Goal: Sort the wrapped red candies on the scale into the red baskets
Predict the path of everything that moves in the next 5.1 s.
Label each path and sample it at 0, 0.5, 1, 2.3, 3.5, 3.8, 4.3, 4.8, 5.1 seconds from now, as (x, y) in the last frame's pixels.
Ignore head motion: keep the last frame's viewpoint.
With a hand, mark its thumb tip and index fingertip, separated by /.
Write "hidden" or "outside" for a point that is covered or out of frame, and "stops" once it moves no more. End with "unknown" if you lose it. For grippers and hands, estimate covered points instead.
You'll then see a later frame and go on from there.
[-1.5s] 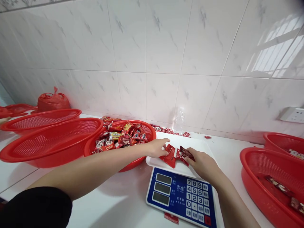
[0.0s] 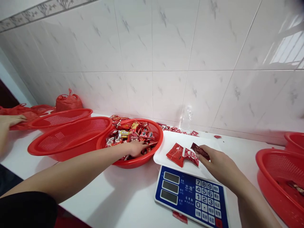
dark red wrapped candy: (199, 151) (201, 151) (200, 150) (189, 163) stops
small red wrapped candy: hidden (143, 135) (172, 146) (172, 149) (172, 149) hidden hidden hidden hidden
red and gold wrapped candy: hidden hidden hidden hidden (155, 123) (177, 137) (183, 148) (187, 144) (187, 144)
left hand: (144, 157)/(151, 147) (142, 140)/(146, 138) (172, 148)/(176, 144) unknown
right hand: (197, 154)/(198, 156) (199, 154)/(199, 155) (199, 153)/(198, 155) (194, 157)/(191, 154) (196, 156)/(192, 151) (198, 155)/(193, 150) (200, 157)/(196, 149) (195, 164)/(190, 148) (193, 160)/(188, 153)

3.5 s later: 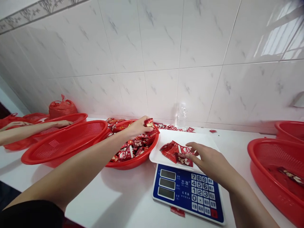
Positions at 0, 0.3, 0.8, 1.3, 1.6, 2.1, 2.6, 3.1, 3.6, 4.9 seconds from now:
red and gold wrapped candy: (149, 123) (171, 135) (177, 146) (181, 141) (181, 141) (180, 139) (182, 139) (182, 139) (182, 139) hidden
bunch of red wrapped candies: hidden hidden hidden hidden hidden hidden hidden (170, 146) (169, 143) (164, 141)
left hand: (153, 130)/(153, 123) (176, 142)/(176, 132) (184, 151)/(183, 140) (173, 138)/(175, 129) (171, 140)/(175, 132) (177, 142)/(181, 136) (168, 134)/(170, 132) (180, 162)/(180, 145) (169, 150)/(177, 144) (179, 143)/(176, 135)
right hand: (189, 152)/(186, 148) (191, 151)/(187, 146) (193, 153)/(190, 145) (189, 160)/(184, 145) (187, 156)/(183, 150) (183, 143)/(183, 147) (180, 151)/(179, 139) (186, 153)/(180, 146) (187, 149)/(181, 148) (183, 142)/(181, 142)

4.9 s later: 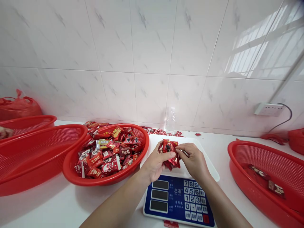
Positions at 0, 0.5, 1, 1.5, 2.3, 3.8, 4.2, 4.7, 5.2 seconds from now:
bunch of red wrapped candies: (170, 154) (169, 150) (173, 154) (178, 160) hidden (31, 155) stops
red candy packet with white circle: hidden hidden hidden hidden hidden (150, 137) (171, 158) (176, 158) (176, 158)
maroon wrapped candy: hidden hidden hidden hidden hidden hidden (162, 153) (166, 163) (166, 163)
left hand: (174, 151)/(170, 142) (170, 148)/(170, 143) (171, 150)/(174, 147) (176, 160)/(180, 149) unknown
right hand: (178, 149)/(175, 150) (181, 145)/(180, 139) (187, 140)/(185, 138) (194, 141)/(186, 133) (206, 140)/(198, 134) (184, 198)/(198, 182) (182, 158)/(176, 145) (180, 165)/(174, 151) (180, 166)/(174, 153)

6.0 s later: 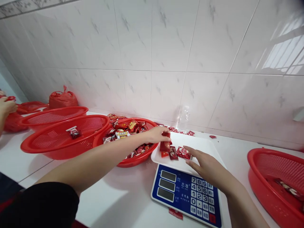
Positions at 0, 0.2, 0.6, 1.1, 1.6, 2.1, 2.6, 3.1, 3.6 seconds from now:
bunch of long red candies: (165, 141) (171, 148) (174, 146) stops
left hand: (170, 141)/(170, 139) (176, 145)/(179, 141) (174, 135)/(175, 132) (137, 150)/(139, 142) (146, 127)/(143, 132) (187, 153)/(182, 141) (193, 154)/(189, 141) (161, 134)/(161, 125) (132, 158)/(141, 148)
right hand: (189, 160)/(184, 148) (189, 160)/(185, 147) (189, 161)/(183, 149) (190, 161)/(184, 149) (190, 161)/(185, 148) (191, 160)/(184, 147) (191, 160)/(185, 147) (200, 146)/(195, 144) (209, 154)/(201, 148)

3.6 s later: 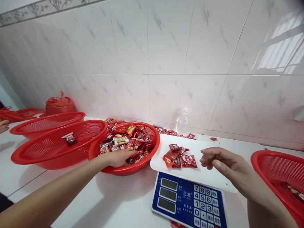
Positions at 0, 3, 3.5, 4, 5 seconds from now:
orange-red wrapped candy: hidden hidden (158, 142) (181, 159) (182, 164)

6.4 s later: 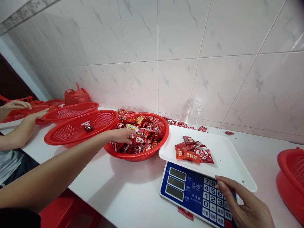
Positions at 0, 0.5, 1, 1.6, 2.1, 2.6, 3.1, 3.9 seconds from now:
small dark red wrapped candy: hidden hidden hidden hidden hidden (141, 122) (177, 140) (210, 172)
left hand: (132, 143)/(136, 138) (120, 143)/(126, 140) (134, 153)/(139, 146) (133, 154)/(140, 145) (130, 142)/(137, 142) (145, 128)/(147, 124) (176, 138)/(178, 137) (217, 176)/(219, 168)
right hand: (220, 187)/(216, 181) (219, 189)/(215, 181) (219, 188)/(214, 182) (219, 185)/(214, 180) (219, 185)/(213, 180) (204, 191)/(201, 167) (211, 185)/(205, 171) (212, 181)/(209, 172)

